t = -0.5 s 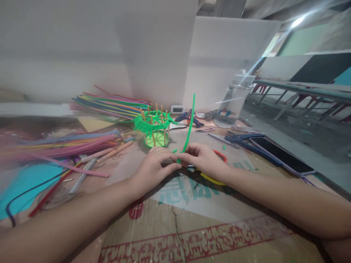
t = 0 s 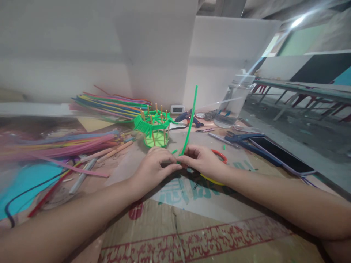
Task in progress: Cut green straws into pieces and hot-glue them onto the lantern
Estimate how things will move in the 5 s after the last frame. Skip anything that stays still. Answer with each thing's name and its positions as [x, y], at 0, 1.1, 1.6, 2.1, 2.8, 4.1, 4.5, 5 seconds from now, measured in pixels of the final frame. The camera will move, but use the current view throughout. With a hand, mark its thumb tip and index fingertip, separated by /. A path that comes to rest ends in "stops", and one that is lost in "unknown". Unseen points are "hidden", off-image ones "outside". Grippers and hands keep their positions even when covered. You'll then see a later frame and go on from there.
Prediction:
long green fuzzy straw (pipe cleaner): [192, 121] [192, 125] [192, 127] [191, 128] [192, 121] [197, 124] [205, 120] [203, 122]

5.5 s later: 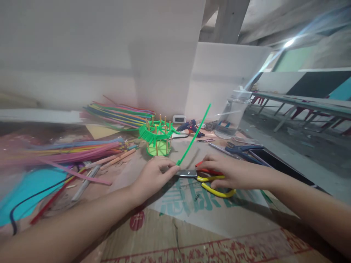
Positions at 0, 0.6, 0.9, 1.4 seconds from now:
long green fuzzy straw (pipe cleaner): [196, 135] [186, 112] [195, 94] [179, 127]
scissors with red and yellow handles: [208, 178] [210, 164] [213, 161] [212, 166]
left hand: [179, 167]/[177, 175] [176, 157]/[172, 167] [173, 152]/[170, 162] [178, 165]/[175, 175]
right hand: [210, 186]/[196, 173] [206, 174]/[202, 161] [210, 175]/[206, 162] [207, 174]/[201, 158]

